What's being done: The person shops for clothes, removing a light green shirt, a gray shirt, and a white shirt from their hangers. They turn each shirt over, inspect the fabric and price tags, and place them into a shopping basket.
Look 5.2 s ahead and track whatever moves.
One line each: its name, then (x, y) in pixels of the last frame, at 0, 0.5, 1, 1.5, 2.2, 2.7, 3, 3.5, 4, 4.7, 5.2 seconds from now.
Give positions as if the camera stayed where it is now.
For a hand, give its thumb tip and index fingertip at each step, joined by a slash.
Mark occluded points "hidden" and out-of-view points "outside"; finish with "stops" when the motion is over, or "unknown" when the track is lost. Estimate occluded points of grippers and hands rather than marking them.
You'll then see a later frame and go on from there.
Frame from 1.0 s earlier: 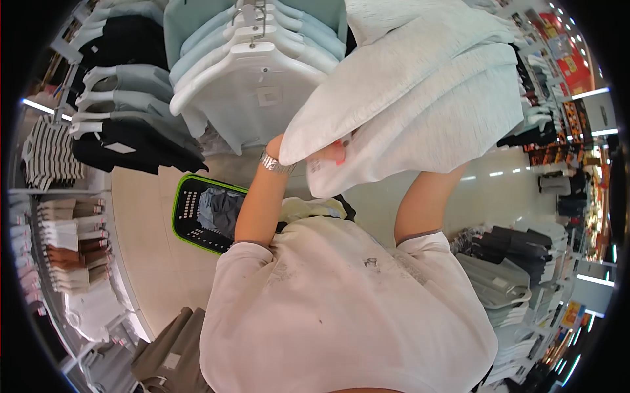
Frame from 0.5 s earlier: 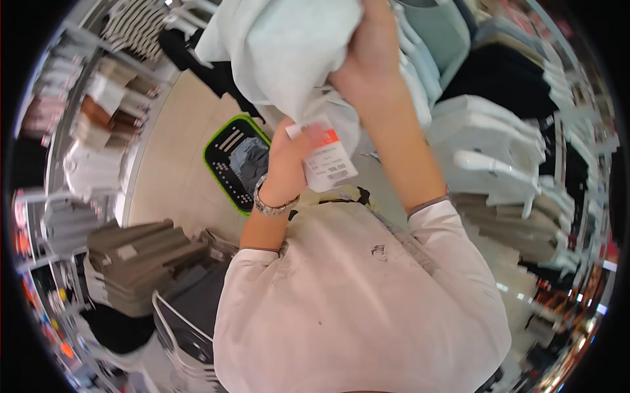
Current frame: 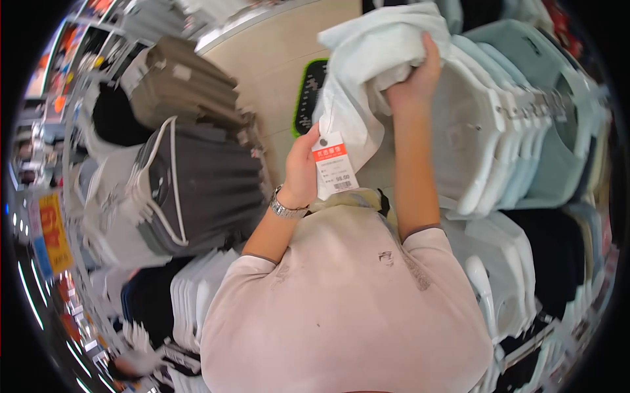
white shirt: (366, 71) (341, 75) (345, 93) (319, 105) (330, 109) (339, 130) (361, 145) (314, 122) (310, 88) (254, 82) (293, 113)
left hand: (314, 128)/(341, 117) (267, 159)/(290, 141) (252, 134)/(274, 120) (236, 135)/(269, 125) (285, 170)/(294, 151) (283, 155)/(285, 137) (295, 172)/(305, 133) (251, 120)/(276, 103) (270, 133)/(270, 103) (247, 104)/(267, 97) (260, 136)/(259, 115)
right hand: (427, 34)/(407, 23) (380, 31)/(386, 20) (413, 46)/(409, 34) (339, 76)/(355, 53) (316, 104)/(325, 94) (387, 124)/(377, 115) (409, 135)/(385, 133) (321, 99)/(320, 94) (324, 69)/(323, 69) (262, 132)/(275, 121) (300, 89)/(285, 92)

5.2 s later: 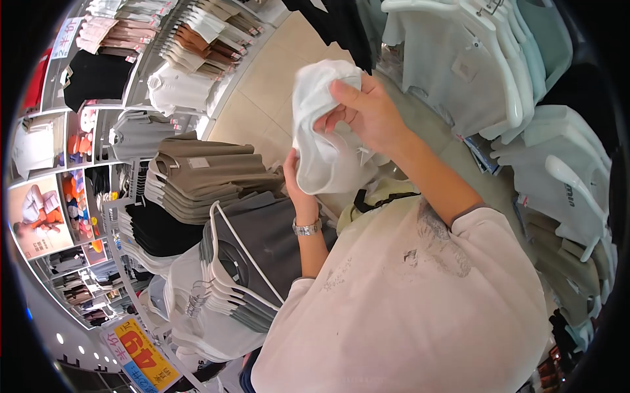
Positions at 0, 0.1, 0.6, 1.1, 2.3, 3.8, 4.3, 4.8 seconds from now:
white shirt: (325, 133) (328, 127) (372, 97) (395, 96) (309, 71) (342, 108) stops
left hand: (311, 165)/(298, 149) (316, 175)/(303, 155) (327, 117)/(330, 101) (367, 117)/(374, 93) (182, 76)/(189, 76) (350, 212)/(353, 215) unknown
right hand: (332, 86)/(318, 99) (333, 80)/(312, 89) (421, 34)/(371, 34) (499, 52)/(458, 45) outside (370, 113)/(373, 113) unknown

